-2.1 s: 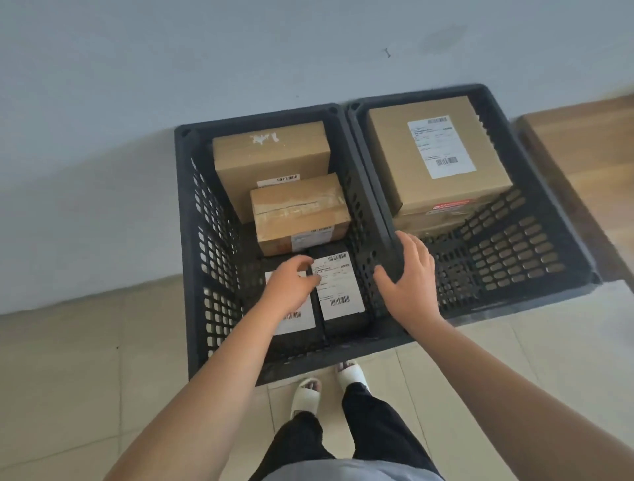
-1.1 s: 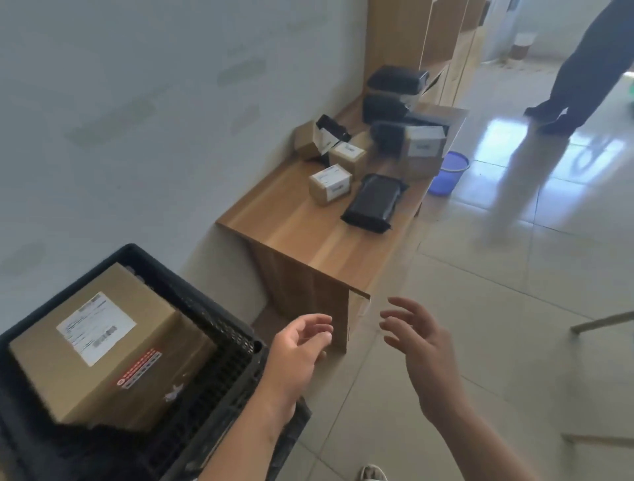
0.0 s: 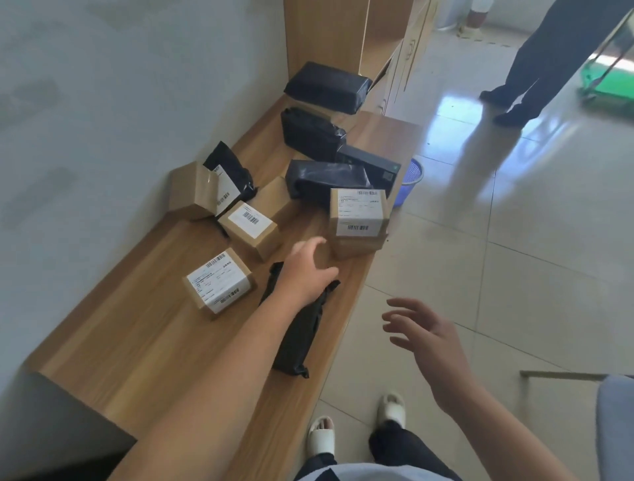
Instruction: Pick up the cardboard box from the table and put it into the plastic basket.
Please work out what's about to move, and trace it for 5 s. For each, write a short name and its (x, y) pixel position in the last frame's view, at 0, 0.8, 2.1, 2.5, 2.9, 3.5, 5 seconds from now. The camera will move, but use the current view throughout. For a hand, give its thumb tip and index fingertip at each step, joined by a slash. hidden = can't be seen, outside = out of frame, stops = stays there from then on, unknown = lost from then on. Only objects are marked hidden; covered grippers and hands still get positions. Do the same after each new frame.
small cardboard box with white label: (358, 214) (355, 208) (169, 235) (182, 280) (168, 308) (143, 402) hidden
left hand: (335, 267)/(325, 238) (346, 219)/(337, 180) (133, 351)/(38, 302) (159, 397)/(76, 326) (141, 422)/(60, 352) outside unknown
right hand: (394, 316)/(386, 303) (412, 189)/(406, 181) (246, 208)/(190, 162) (254, 244)/(205, 203) (232, 264)/(172, 228) (211, 328)/(92, 324) unknown

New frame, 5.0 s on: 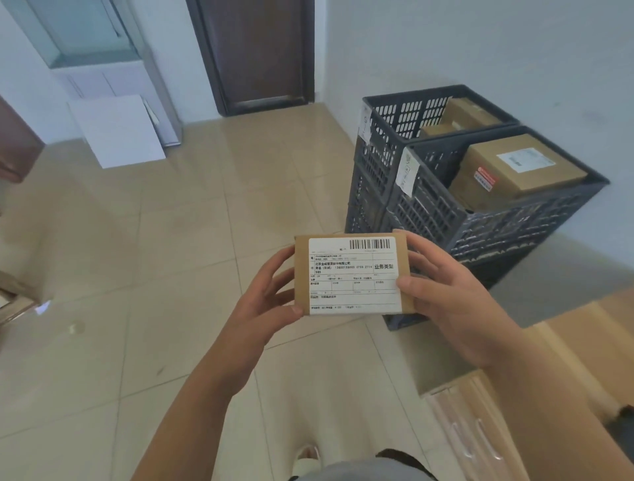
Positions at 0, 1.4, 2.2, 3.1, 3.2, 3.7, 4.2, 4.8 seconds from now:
small cardboard box with white label: (353, 274) (458, 123) (463, 220) (470, 234) (470, 235) (470, 233) (473, 226) (471, 231)
left hand: (306, 316)/(303, 250) (455, 121)/(444, 120) (470, 217)/(463, 222) (473, 230)/(469, 235) (474, 230)/(469, 235) (469, 226)/(466, 227) (466, 225)/(484, 238) (463, 226)/(477, 237)
right hand: (399, 284)/(388, 240) (439, 137)/(484, 128) (493, 197)/(515, 215) (492, 197)/(514, 215) stops

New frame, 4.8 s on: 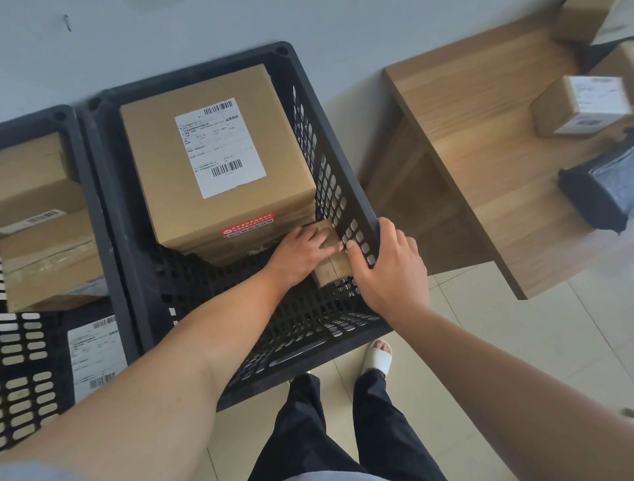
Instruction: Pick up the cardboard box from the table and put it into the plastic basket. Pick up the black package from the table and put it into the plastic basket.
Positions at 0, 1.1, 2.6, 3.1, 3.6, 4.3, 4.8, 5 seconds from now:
flat black plastic package: (601, 184) (601, 184) (633, 180) outside outside outside outside outside
left hand: (310, 259)/(331, 243) (562, 262)/(592, 247) outside outside outside outside outside outside
right hand: (348, 242)/(373, 223) outside outside outside outside outside outside outside

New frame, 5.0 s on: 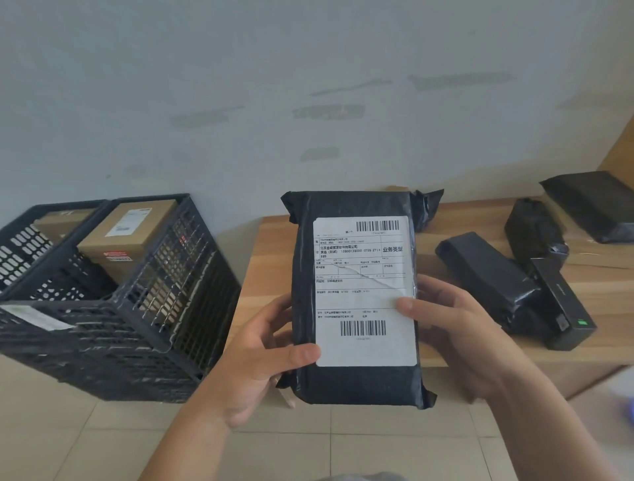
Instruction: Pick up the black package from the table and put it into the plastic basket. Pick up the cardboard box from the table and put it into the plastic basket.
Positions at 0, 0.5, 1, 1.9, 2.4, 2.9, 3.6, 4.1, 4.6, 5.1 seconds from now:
flat black plastic package: (357, 298) (151, 397) outside outside outside outside outside (62, 299) (78, 308) (51, 295)
left hand: (322, 356)/(318, 293) outside/(94, 407) outside outside outside outside outside (28, 289)/(40, 290) (43, 299)/(58, 295) (9, 275)/(28, 273)
right hand: (399, 306)/(380, 281) (178, 396)/(167, 368) outside outside outside outside (10, 252)/(41, 240) (25, 261)/(52, 248) (28, 263)/(54, 251) (20, 259)/(46, 253)

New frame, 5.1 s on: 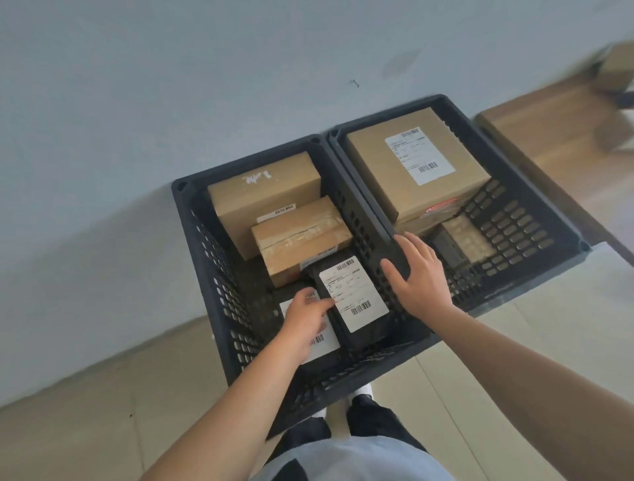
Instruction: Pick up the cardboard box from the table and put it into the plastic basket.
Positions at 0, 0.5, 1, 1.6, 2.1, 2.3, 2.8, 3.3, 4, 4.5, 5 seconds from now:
small cardboard box with white label: (616, 131) (616, 131) (616, 131) (616, 131) (616, 131) (616, 131) (619, 136) (623, 141) outside outside outside
left hand: (332, 297)/(315, 285) (412, 314)/(423, 306) outside outside outside outside outside outside outside outside outside
right hand: (383, 260)/(395, 236) (473, 309)/(471, 291) outside outside outside outside outside outside outside outside outside

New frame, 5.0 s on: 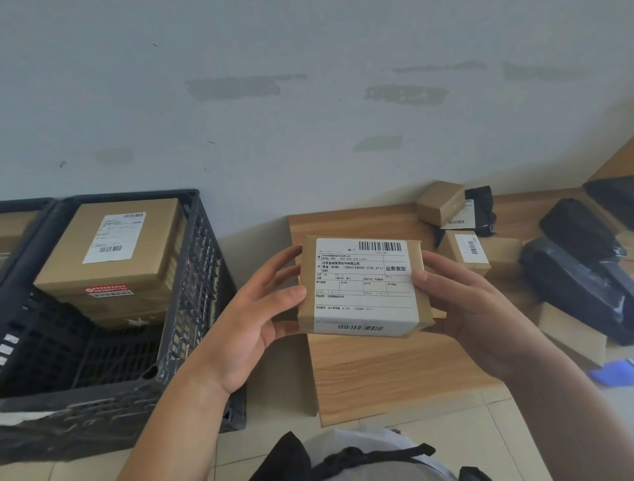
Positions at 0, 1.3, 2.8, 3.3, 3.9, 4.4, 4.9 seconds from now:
small cardboard box with white label: (363, 287) (213, 382) (65, 323) (144, 338) (150, 343) (150, 341) (99, 345)
left hand: (306, 293)/(312, 247) (166, 444)/(139, 394) (48, 312)/(44, 303) (135, 326)/(136, 331) (146, 331)/(143, 329) (146, 328)/(141, 327) (98, 314)/(105, 304)
right hand: (417, 276)/(394, 253) (242, 336)/(217, 336) (76, 297)/(134, 267) (141, 309)/(186, 295) (137, 308)/(186, 294) (136, 307)/(186, 292) (163, 312)/(181, 302)

